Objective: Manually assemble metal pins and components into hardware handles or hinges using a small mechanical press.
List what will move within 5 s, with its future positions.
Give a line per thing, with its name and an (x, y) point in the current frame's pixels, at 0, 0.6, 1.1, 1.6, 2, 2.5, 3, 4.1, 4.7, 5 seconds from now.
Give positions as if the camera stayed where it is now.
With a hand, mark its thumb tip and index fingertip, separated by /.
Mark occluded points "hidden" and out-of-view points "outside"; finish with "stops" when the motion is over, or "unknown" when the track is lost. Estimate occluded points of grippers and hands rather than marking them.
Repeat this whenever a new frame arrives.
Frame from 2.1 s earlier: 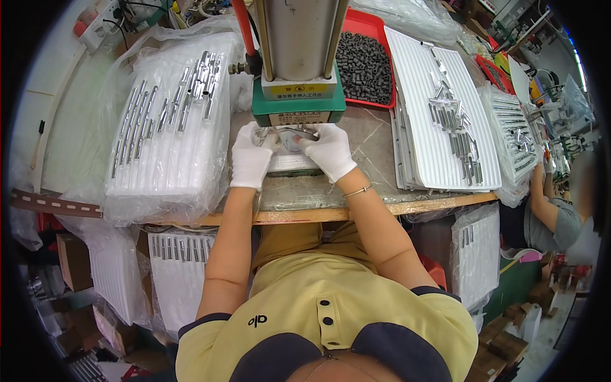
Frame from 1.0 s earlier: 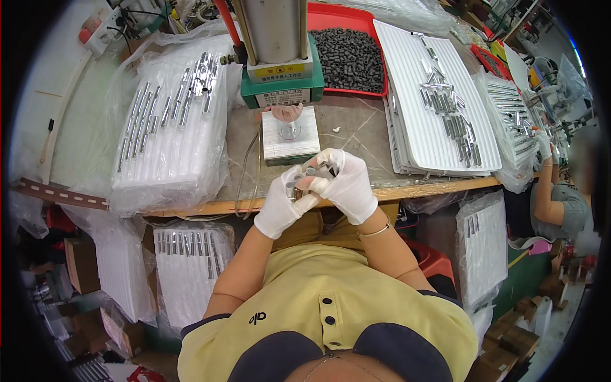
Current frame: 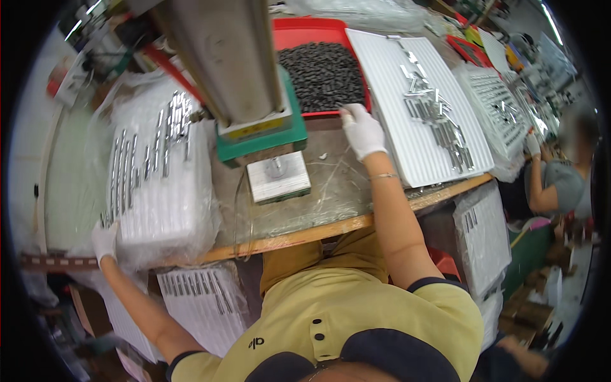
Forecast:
metal tweezers: (342, 109) (334, 92) (327, 111) (346, 185) (416, 111) (415, 102) (346, 184) (291, 155) (323, 192) (326, 201)
bunch of chrome tubes: (105, 223) (170, 243) (266, 185) (298, 189) (300, 196) (285, 191) (284, 197) (264, 156) (284, 209) (291, 209)
slim chrome tube: hidden hidden hidden hidden hidden (419, 100) (333, 185) (279, 158) (295, 210) hidden
left hand: (113, 224)/(103, 221) (191, 238)/(180, 228) (289, 193)/(280, 184) (319, 196)/(314, 186) (328, 206)/(324, 196) (314, 199)/(307, 188) (309, 208)/(301, 199) (274, 163)/(263, 150) (299, 226)/(286, 214) (311, 223)/(295, 217)
right hand: (346, 111)/(349, 112) (332, 103)/(339, 101) (333, 114)/(332, 111) (360, 187)/(355, 185) (415, 117)/(422, 116) (418, 112)/(424, 111) (335, 193)/(339, 178) (283, 165)/(286, 151) (307, 205)/(300, 191) (311, 206)/(304, 202)

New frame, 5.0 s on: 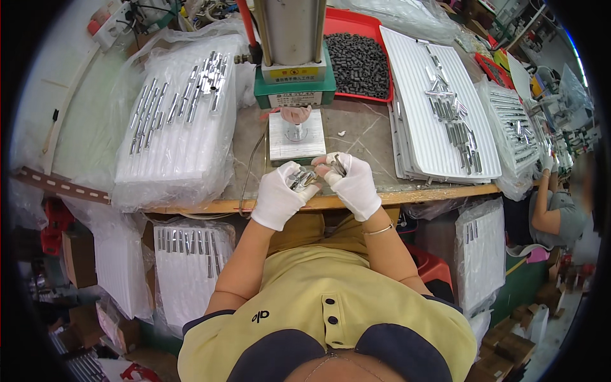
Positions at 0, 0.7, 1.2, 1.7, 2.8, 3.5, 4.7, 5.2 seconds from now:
metal tweezers: (338, 167) (384, 134) (391, 158) (394, 155) (394, 152) (383, 163) (353, 96) (354, 160)
bunch of chrome tubes: (301, 179) (307, 199) (203, 263) (197, 260) (202, 256) (202, 256) hidden hidden
bunch of chrome tubes: hidden hidden hidden hidden hidden hidden (146, 137) (325, 161)
left hand: (320, 188)/(305, 180) (302, 218)/(297, 216) (206, 269)/(197, 268) (201, 262)/(188, 263) (188, 271)/(178, 271) (156, 251)/(146, 251) (149, 145)/(149, 133) (325, 170)/(325, 158)
right hand: (323, 169)/(317, 164) (396, 122)/(373, 141) (384, 144)/(365, 154) (387, 142)/(367, 150) (384, 141)/(367, 150) (372, 150)/(358, 158) (360, 101)/(361, 101) (367, 164)/(366, 160)

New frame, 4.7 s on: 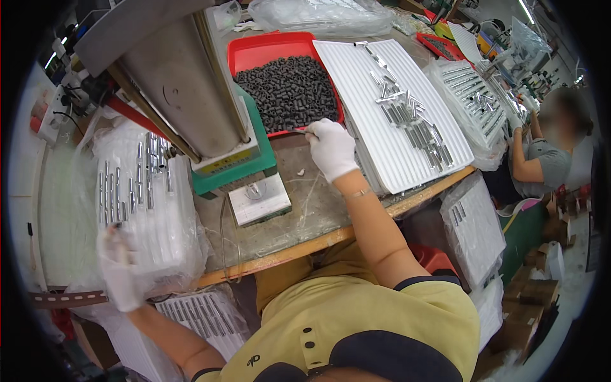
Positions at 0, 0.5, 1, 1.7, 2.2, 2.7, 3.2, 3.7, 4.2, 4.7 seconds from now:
metal tweezers: (303, 131) (321, 206) (388, 112) (303, 202) (287, 187) (266, 179) (296, 208) (322, 197) (338, 117) (293, 117)
bunch of chrome tubes: (116, 232) (292, 211) (268, 208) (273, 216) (247, 190) (222, 204) (275, 228) (293, 235) (144, 258) (93, 238)
slim chrome tube: hidden hidden hidden (289, 207) (263, 187) (257, 176) (282, 212) hidden hidden hidden
left hand: (122, 240)/(117, 226) (295, 220)/(291, 209) (279, 213)/(271, 202) (286, 222)/(279, 210) (265, 195)/(240, 181) (235, 209)/(226, 205) (284, 235)/(278, 227) (298, 241)/(303, 236) (144, 259)/(136, 240) (100, 237)/(99, 237)
right hand: (312, 134)/(312, 134) (334, 206)/(333, 202) (387, 118)/(396, 115) (294, 211)/(295, 199) (276, 195)/(278, 182) (259, 186)/(263, 170) (286, 220)/(282, 215) (330, 184)/(309, 184) (343, 127)/(342, 120) (296, 120)/(299, 120)

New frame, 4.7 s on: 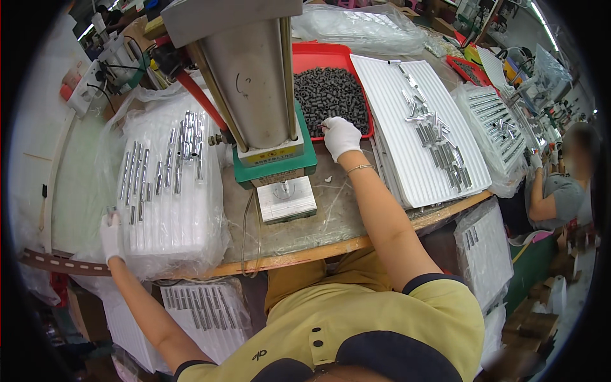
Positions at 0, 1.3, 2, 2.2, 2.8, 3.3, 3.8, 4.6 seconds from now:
metal tweezers: (323, 126) (417, 131) (355, 196) (343, 203) (327, 206) (296, 173) (319, 202) (347, 198)
bunch of chrome tubes: (111, 216) (284, 216) (286, 223) (283, 228) (284, 215) (249, 191) (286, 227) (329, 231)
slim chrome tube: hidden hidden (331, 205) (322, 212) (306, 211) (287, 178) (301, 213) hidden
left hand: (119, 215)/(117, 215) (299, 219)/(296, 212) (302, 226)/(297, 219) (300, 230)/(295, 223) (303, 221)/(292, 210) (255, 194)/(251, 190) (298, 232)/(296, 222) (336, 238)/(323, 240)
right hand: (325, 129)/(328, 129) (419, 140)/(425, 139) (339, 209)/(342, 204) (329, 216)/(331, 208) (308, 218)/(312, 208) (285, 186)/(295, 182) (309, 213)/(302, 200) (361, 191)/(345, 202)

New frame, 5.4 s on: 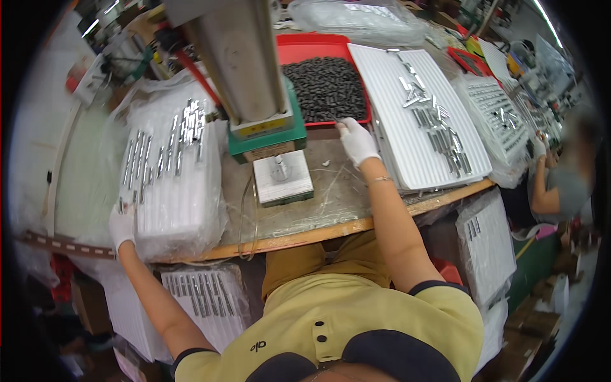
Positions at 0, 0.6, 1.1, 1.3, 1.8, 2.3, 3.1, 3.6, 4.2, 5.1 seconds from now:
metal tweezers: (338, 122) (325, 106) (340, 122) (344, 114) (338, 118) (345, 141) (407, 158) (433, 138) (319, 203) (291, 162)
bunch of chrome tubes: (121, 206) (119, 203) (249, 217) (273, 218) (259, 216) (276, 195) (286, 202) (289, 196) (280, 216) (246, 177)
slim chrome tube: hidden hidden hidden hidden hidden hidden hidden (438, 138) (302, 207) (283, 168)
left hand: (127, 204)/(122, 201) (126, 201)/(123, 200) (267, 221)/(262, 210) (290, 226)/(285, 214) (279, 220)/(274, 209) (291, 200)/(286, 191) (303, 207)/(298, 194) (310, 203)/(302, 191) (296, 215)/(289, 207) (253, 179)/(250, 174)
right hand: (341, 125)/(342, 124) (330, 117)/(331, 117) (347, 125)/(347, 129) (347, 120)/(349, 123) (344, 122)/(346, 125) (345, 142)/(341, 143) (413, 165)/(411, 160) (435, 145)/(441, 144) (319, 204)/(320, 192) (281, 170)/(284, 157)

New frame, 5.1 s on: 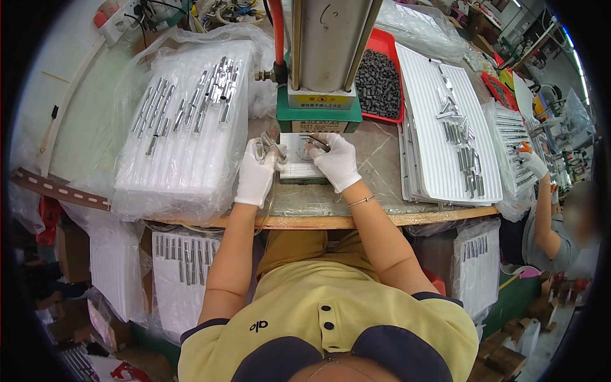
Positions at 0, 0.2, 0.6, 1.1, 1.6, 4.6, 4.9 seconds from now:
metal tweezers: (319, 142) (343, 152) (347, 179) (388, 171) (412, 138) (429, 172) (355, 188)
bunch of chrome tubes: (268, 147) (270, 167) (304, 190) (318, 199) (234, 200) (301, 180) (296, 188)
slim chrome tube: hidden hidden hidden hidden hidden (415, 163) (336, 188)
left hand: (276, 150)/(273, 144) (278, 166)/(278, 164) (323, 201)/(315, 191) (331, 202)/(329, 199) (253, 214)/(248, 185) (325, 192)/(321, 178) (321, 195)/(314, 185)
right hand: (307, 148)/(312, 136) (328, 156)/(339, 140) (328, 187)/(323, 182) (401, 162)/(377, 156) (419, 142)/(408, 132) (424, 178)/(425, 165) (352, 195)/(354, 184)

